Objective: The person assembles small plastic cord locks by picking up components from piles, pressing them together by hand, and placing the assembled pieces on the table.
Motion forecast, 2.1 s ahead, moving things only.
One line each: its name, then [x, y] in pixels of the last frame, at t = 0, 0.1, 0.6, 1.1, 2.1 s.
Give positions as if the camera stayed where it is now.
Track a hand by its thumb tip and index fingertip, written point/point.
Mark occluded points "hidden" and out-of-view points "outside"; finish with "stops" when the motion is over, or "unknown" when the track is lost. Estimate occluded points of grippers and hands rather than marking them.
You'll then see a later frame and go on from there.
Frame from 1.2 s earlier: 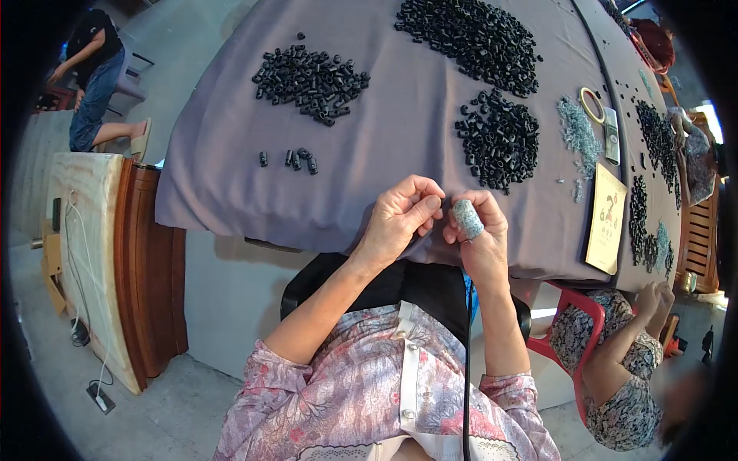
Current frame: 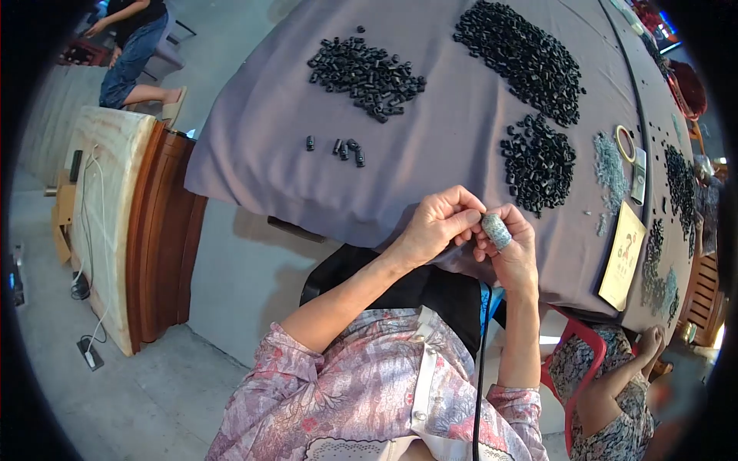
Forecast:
left hand: [477, 212]/[482, 213] [477, 212]/[481, 213] [478, 220]/[481, 221] [483, 226]/[486, 227] [483, 230]/[487, 222]
right hand: [487, 217]/[488, 219] [487, 217]/[488, 221] [481, 224]/[487, 231] [483, 230]/[491, 236] [479, 233]/[489, 233]

